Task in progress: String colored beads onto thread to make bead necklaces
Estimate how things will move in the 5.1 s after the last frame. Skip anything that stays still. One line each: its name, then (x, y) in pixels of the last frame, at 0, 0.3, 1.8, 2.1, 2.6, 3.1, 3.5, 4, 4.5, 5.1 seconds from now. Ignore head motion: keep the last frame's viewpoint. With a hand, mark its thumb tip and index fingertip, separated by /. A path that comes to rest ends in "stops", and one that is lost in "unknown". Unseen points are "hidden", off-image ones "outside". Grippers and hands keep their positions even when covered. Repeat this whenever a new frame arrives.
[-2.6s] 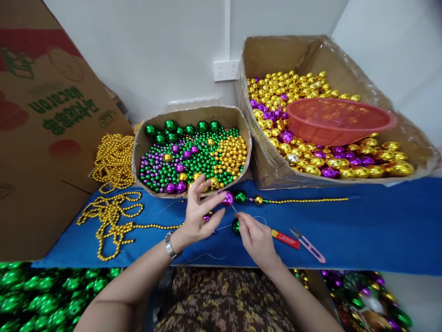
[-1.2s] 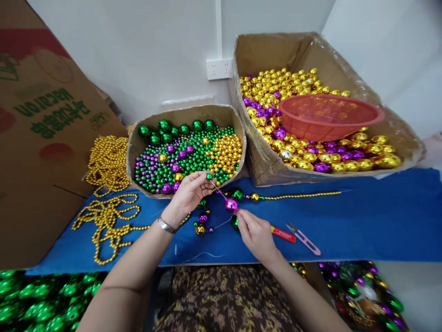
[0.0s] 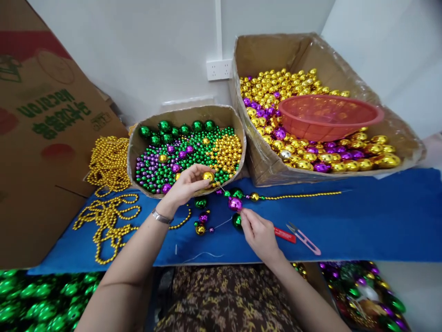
long beading needle: (222, 189) (219, 191) (219, 186) (214, 188) (205, 191) (205, 190) (215, 188) (233, 194) (257, 201) (270, 198)
multicolored bead necklace on thread: (203, 219) (202, 220) (202, 221) (201, 220) (201, 220) (200, 220) (203, 220) (204, 218) (208, 232) (203, 220)
large purple bead: (235, 204) (233, 206) (237, 209) (235, 210) (225, 214) (226, 213) (238, 208) (249, 224) (247, 231) (240, 221)
small green bead: (227, 194) (224, 196) (233, 201) (231, 202) (218, 205) (218, 204) (230, 200) hidden hidden hidden
large gold bead: (208, 177) (205, 180) (227, 191) (224, 193) (210, 199) (209, 195) (221, 194) (247, 215) (252, 218) (256, 211)
small purple bead: hidden hidden hidden hidden (173, 168) (195, 182) (210, 186) (247, 201) (253, 205) (260, 210)
left hand: (211, 180)/(213, 170) (203, 180)/(207, 171) (157, 163)/(158, 162) (151, 169)/(152, 166) (171, 166)/(175, 164) (195, 181)/(197, 179) (213, 189)/(211, 182) (249, 209)/(249, 209) (262, 189)/(262, 190) (254, 231)/(254, 204)
right hand: (242, 215)/(237, 214) (241, 217)/(235, 213) (240, 216)/(239, 217) (239, 216)/(237, 217) (232, 219)/(230, 222) (235, 219)/(234, 222) (245, 215)/(244, 213) (255, 224)/(251, 217) (255, 209)/(248, 207) (265, 206)/(260, 203)

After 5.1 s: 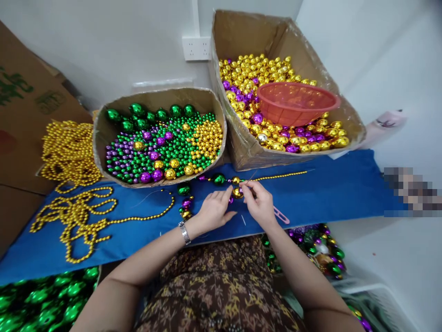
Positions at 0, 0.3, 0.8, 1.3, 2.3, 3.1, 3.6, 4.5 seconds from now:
long beading needle: (249, 179) (258, 177) (265, 174) (276, 170) (298, 172) (271, 173) (325, 176) (394, 152)
multicolored bead necklace on thread: (186, 205) (176, 203) (178, 202) (177, 203) (157, 203) (162, 205) (163, 206) (168, 210)
small green bead: hidden (228, 200) hidden hidden (238, 204) hidden hidden hidden
large gold bead: (237, 192) (234, 197) (230, 201) (232, 202) (245, 203) hidden hidden (202, 190)
small purple bead: (240, 191) (243, 193) (235, 198) (239, 197) (252, 200) (228, 204) (232, 206) (211, 190)
left hand: (236, 210)/(235, 187) (203, 201)/(209, 188) (237, 201)/(239, 197) (233, 207)/(234, 194) (192, 203)/(194, 198) (225, 211)/(231, 193) (231, 209)/(228, 206) (203, 222)/(205, 204)
right hand: (245, 186)/(241, 184) (248, 188)/(246, 187) (245, 188)/(242, 191) (260, 181)/(257, 186) (281, 182)/(276, 185) (258, 188)/(252, 190) (304, 177)/(298, 182) (353, 166)/(346, 170)

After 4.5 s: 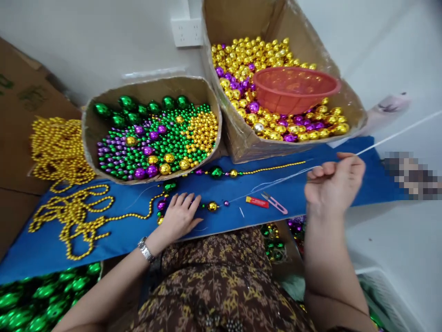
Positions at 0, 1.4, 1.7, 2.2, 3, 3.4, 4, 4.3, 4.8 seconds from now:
long beading needle: (394, 136) (231, 163) (231, 164) (227, 164) (208, 168) (211, 174) (211, 185) (211, 186) (204, 173)
multicolored bead necklace on thread: (162, 206) (143, 201) (142, 200) (142, 194) (154, 199) (156, 201) (145, 199) (145, 198) (157, 203)
large green bead: hidden (122, 105) (122, 105) (124, 102) (170, 145) (178, 156) (190, 174) (191, 176) (214, 181)
left hand: (201, 216)/(201, 198) (169, 152)/(168, 149) (146, 125)/(144, 122) (135, 104)/(119, 95) (171, 149)/(178, 138) (188, 166)/(187, 145) (202, 183)/(197, 165) (204, 186)/(198, 166) (181, 161)/(181, 154)
right hand: (351, 153)/(342, 157) (238, 188)/(233, 184) (237, 187)/(232, 185) (234, 181)/(230, 179) (225, 183)/(218, 179) (228, 186)/(222, 181) (225, 193)/(218, 189) (225, 194)/(217, 191) (230, 191)/(225, 190)

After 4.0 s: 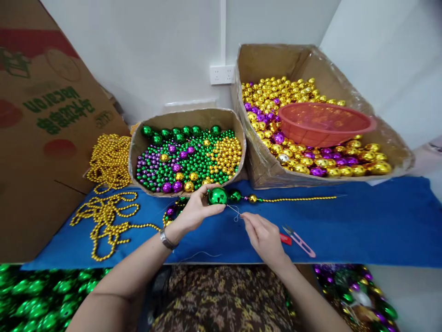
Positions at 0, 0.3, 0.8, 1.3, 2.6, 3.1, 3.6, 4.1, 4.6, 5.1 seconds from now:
long beading needle: (232, 208) (232, 210) (226, 195) (228, 192) (226, 194) (230, 191) (228, 193) (227, 202) (219, 201) (230, 211)
multicolored bead necklace on thread: (171, 212) (171, 212) (180, 219) (170, 213) (181, 218) (188, 213) (171, 210) stops
large green bead: (218, 197) (219, 200) (238, 207) (240, 204) (236, 206) (242, 203) (237, 204) (232, 210) (228, 211) (230, 223)
small gold bead: hidden hidden hidden hidden hidden (219, 173) (217, 180) (223, 197) (219, 203) hidden
left hand: (225, 206)/(220, 187) (227, 209)/(221, 188) (207, 182)/(208, 174) (158, 157)/(159, 156) (212, 173)/(219, 173) (217, 171)/(218, 169) (216, 178)/(216, 177) (226, 199)/(222, 191) (211, 201)/(216, 191) (221, 207)/(224, 207)
right hand: (246, 219)/(238, 214) (245, 220)/(238, 216) (251, 219)/(245, 216) (252, 217)/(247, 214) (249, 218)/(243, 215) (252, 216)/(247, 214) (248, 215)/(243, 214) (241, 217)/(237, 220) (238, 217)/(236, 222) (240, 219)/(235, 209)

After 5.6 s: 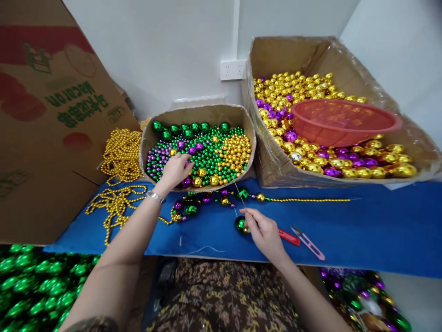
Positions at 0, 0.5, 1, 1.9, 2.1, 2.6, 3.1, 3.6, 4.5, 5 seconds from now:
long beading needle: (240, 196) (226, 201) (226, 201) (229, 206) (230, 207) (237, 192) (228, 193) stops
multicolored bead necklace on thread: (178, 207) (178, 208) (207, 200) (177, 207) (178, 206) (178, 207) (190, 211) (190, 212) (184, 211) (179, 208)
large purple bead: (186, 164) (187, 163) (208, 178) (214, 190) (220, 195) (243, 202) (237, 207) stops
small green bead: hidden hidden hidden hidden hidden hidden (215, 171) (223, 181) (234, 195) (231, 197)
left hand: (194, 163)/(193, 160) (195, 164)/(195, 158) (204, 168)/(211, 174) (218, 187)/(218, 184) (222, 194)/(223, 189) (210, 165)/(212, 163) (215, 169)/(217, 169) (221, 179)/(221, 172) (218, 180)/(222, 171) (215, 188)/(220, 174)
right hand: (247, 215)/(239, 212) (239, 221)/(231, 216) (239, 221)/(231, 215) (241, 220)/(233, 215) (240, 220)/(233, 215) (249, 214)/(243, 212) (244, 217)/(238, 215) stops

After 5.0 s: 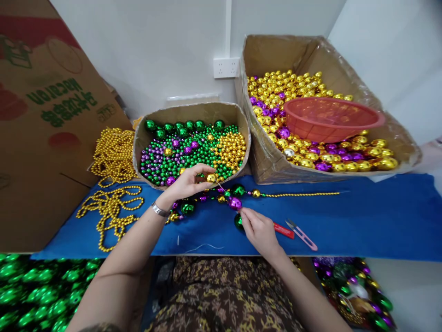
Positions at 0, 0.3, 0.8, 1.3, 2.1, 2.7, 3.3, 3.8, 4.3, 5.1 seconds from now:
long beading needle: (224, 189) (221, 194) (224, 197) (216, 183) (210, 184) (225, 189) (254, 196) (274, 192) (314, 179) (272, 180)
multicolored bead necklace on thread: (176, 207) (175, 206) (184, 214) (172, 207) (183, 210) (175, 204) (178, 207) (176, 206) (173, 205) (172, 199)
large green bead: (239, 221) (239, 221) (234, 217) (228, 213) (230, 212) (235, 211) (201, 213) stops
small gold bead: hidden hidden (237, 229) (231, 223) (233, 222) (240, 222) hidden hidden hidden (209, 219)
large purple bead: (235, 204) (233, 205) (231, 204) (235, 206) (233, 208) (247, 205) (253, 221) (257, 219) (216, 213) (216, 215)
small green bead: (227, 194) (225, 196) (224, 196) (230, 198) (225, 199) (239, 198) hidden hidden (225, 212) (224, 213)
large gold bead: (211, 178) (211, 184) (216, 188) (223, 190) (217, 192) (230, 193) (253, 213) (243, 212) (233, 211) (232, 213)
small purple bead: hidden hidden hidden hidden (202, 174) (222, 186) (249, 193) (246, 202) (243, 209) (243, 214)
left hand: (211, 185)/(216, 171) (213, 193)/(218, 180) (220, 197)/(217, 176) (158, 162)/(156, 161) (201, 172)/(201, 171) (223, 186)/(219, 180) (250, 188)/(250, 191) (262, 229)/(264, 207) (206, 217)/(205, 214) (193, 131)/(189, 127)
right hand: (243, 213)/(236, 211) (242, 214)/(237, 212) (238, 212)/(234, 202) (239, 211)/(236, 198) (240, 214)/(236, 199) (254, 212)/(250, 197) (262, 210)/(255, 197) (271, 205)/(260, 202) (292, 195)/(284, 195) (262, 202)/(254, 201)

